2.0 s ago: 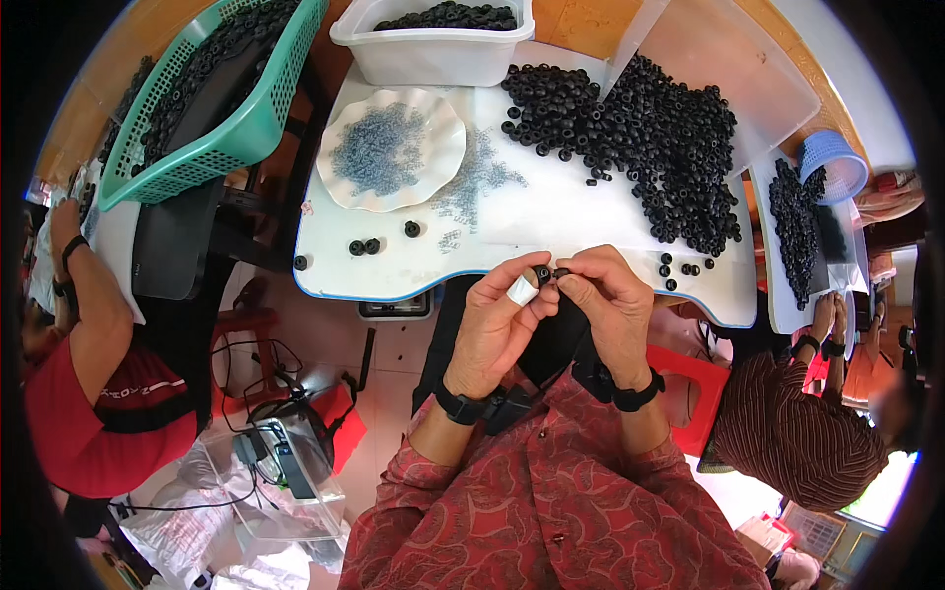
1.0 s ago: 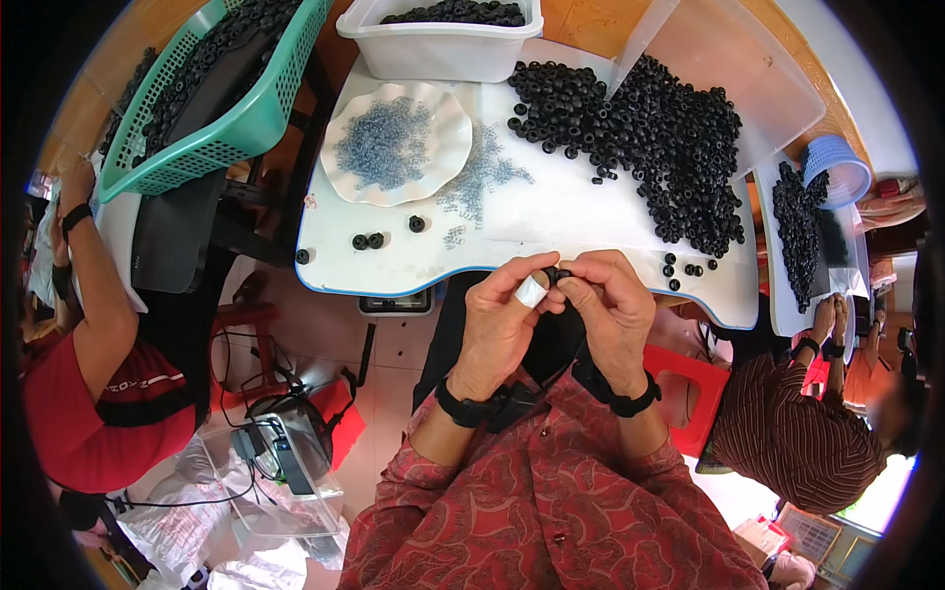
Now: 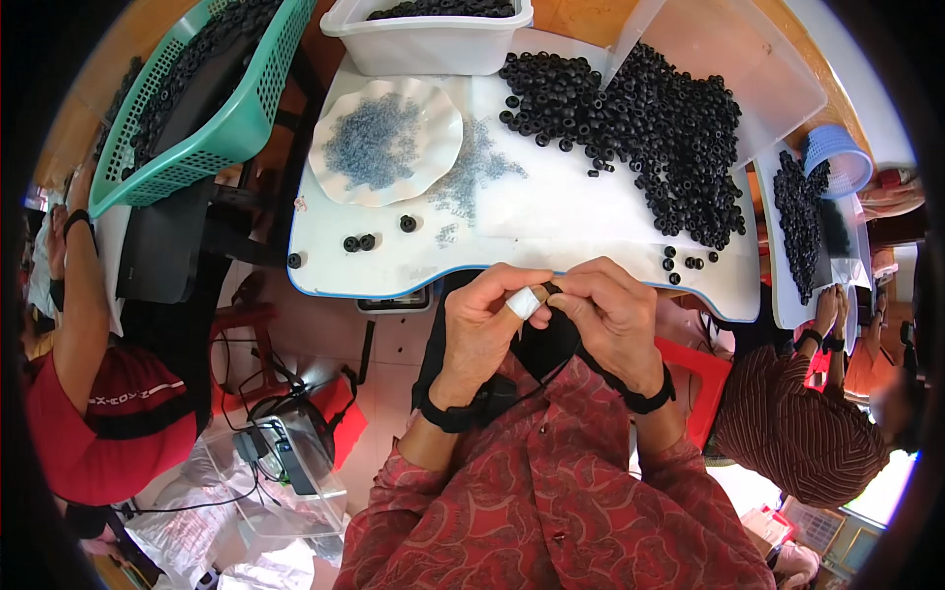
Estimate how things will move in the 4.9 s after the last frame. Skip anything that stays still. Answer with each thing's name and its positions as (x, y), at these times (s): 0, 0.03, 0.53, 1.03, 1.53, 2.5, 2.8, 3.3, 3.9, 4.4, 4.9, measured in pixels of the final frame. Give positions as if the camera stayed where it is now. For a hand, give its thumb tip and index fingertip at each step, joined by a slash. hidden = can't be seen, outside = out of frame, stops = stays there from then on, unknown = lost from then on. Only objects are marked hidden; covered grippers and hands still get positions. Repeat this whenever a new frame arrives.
left hand: (536, 291)/(546, 272) (536, 289)/(546, 271) (539, 272)/(549, 257) (539, 280)/(550, 263) (524, 239)/(543, 224) (542, 249)/(549, 229) (541, 256)/(546, 232) (539, 260)/(545, 238) (534, 247)/(546, 226) (530, 230)/(543, 216) (531, 232)/(539, 218)
right hand: (563, 292)/(563, 282) (563, 291)/(563, 281) (566, 278)/(565, 262) (563, 285)/(560, 278) (553, 244)/(555, 237) (571, 220)/(563, 204) (563, 220)/(529, 203) (553, 217)/(527, 214) (569, 228)/(567, 200) (546, 237)/(547, 228) (549, 238)/(550, 230)

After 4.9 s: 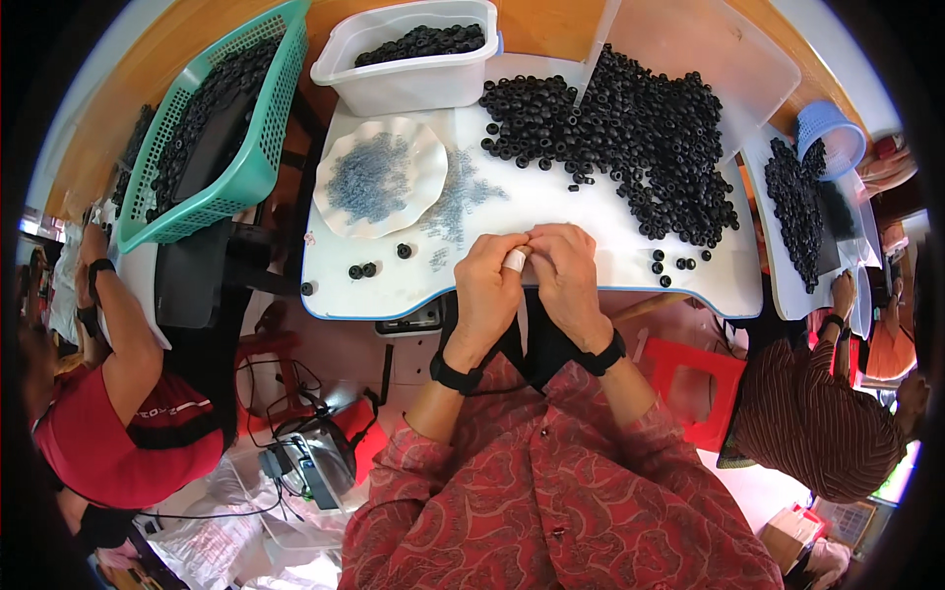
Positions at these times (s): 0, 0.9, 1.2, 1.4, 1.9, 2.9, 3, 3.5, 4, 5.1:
round black plastic cord-lock shell: hidden (532, 273) (533, 280) (528, 281) (525, 283) (505, 276) (507, 277) (511, 283) (511, 289) hidden
small black plastic plunger: hidden (540, 279) (545, 280) (544, 280) (537, 283) (514, 276) (517, 277) (519, 285) (517, 293) hidden
left hand: (517, 250)/(523, 236) (520, 281)/(533, 257) (521, 287)/(533, 262) (517, 288)/(528, 265) (513, 288)/(525, 268) (495, 280)/(503, 263) (498, 281)/(505, 263) (499, 286)/(510, 270) (501, 294)/(510, 279) (516, 278)/(527, 261)
right hand: (535, 254)/(534, 246) (551, 280)/(545, 269) (552, 286)/(552, 268) (549, 288)/(552, 268) (545, 286)/(546, 270) (522, 281)/(525, 266) (525, 281)/(527, 266) (530, 289)/(528, 278) (522, 298)/(524, 290) (535, 274)/(536, 272)

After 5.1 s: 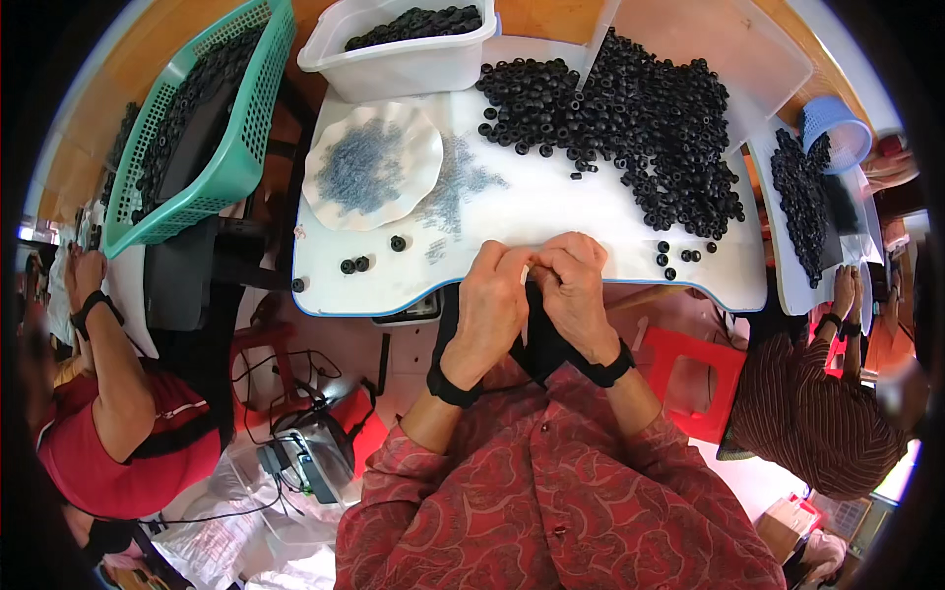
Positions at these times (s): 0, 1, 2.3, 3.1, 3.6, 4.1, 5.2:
left hand: (516, 270)/(528, 252) (518, 276)/(532, 255) (512, 245)/(521, 223) (523, 267)/(519, 242) (524, 267)/(521, 244) (507, 242)/(518, 220) (504, 241)/(515, 224)
right hand: (536, 266)/(537, 264) (540, 272)/(544, 270) (529, 243)/(529, 238) (500, 227)/(485, 239) (499, 225)/(489, 240) (539, 245)/(539, 221) (522, 247)/(521, 232)

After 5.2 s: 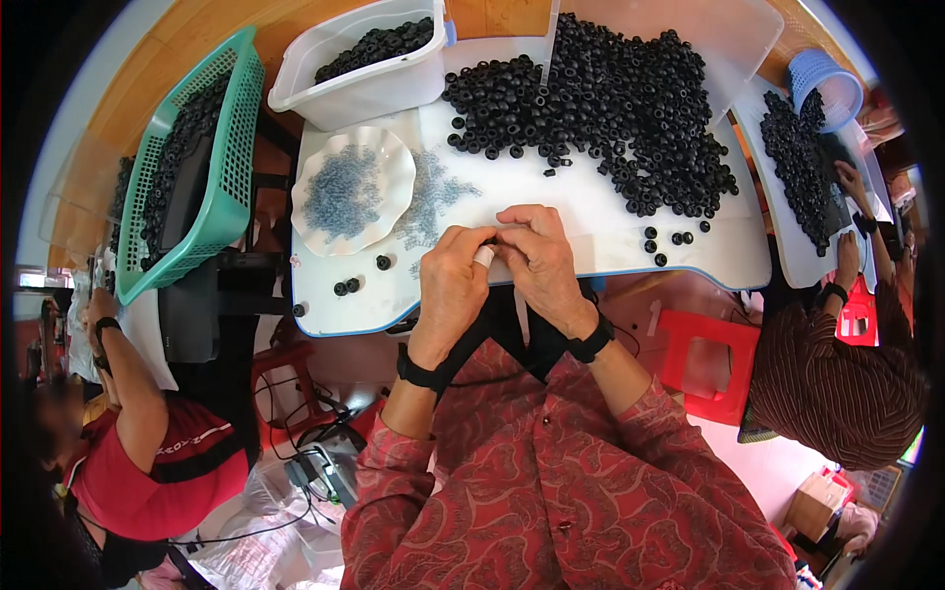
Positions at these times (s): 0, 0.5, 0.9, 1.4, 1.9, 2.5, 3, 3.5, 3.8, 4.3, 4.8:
round black plastic cord-lock shell: hidden (499, 261) (505, 282) (506, 294) (505, 296) (504, 293) (514, 303) stops
small black plastic plunger: hidden hidden (516, 285) (516, 297) (518, 297) (515, 298) (522, 302) (529, 306) (528, 312) (528, 304) (531, 305)
left hand: (484, 248)/(492, 229) (495, 271)/(498, 247) (503, 294)/(505, 265) (504, 310)/(504, 277) (504, 314)/(504, 278) (495, 311)/(503, 276) (508, 311)/(515, 286) stops
right hand: (504, 250)/(501, 236) (517, 267)/(514, 259) (527, 287)/(517, 271) (528, 300)/(518, 285) (529, 302)/(523, 288) (525, 299)/(518, 290) (529, 307)/(520, 301) (539, 311)/(531, 297) stops

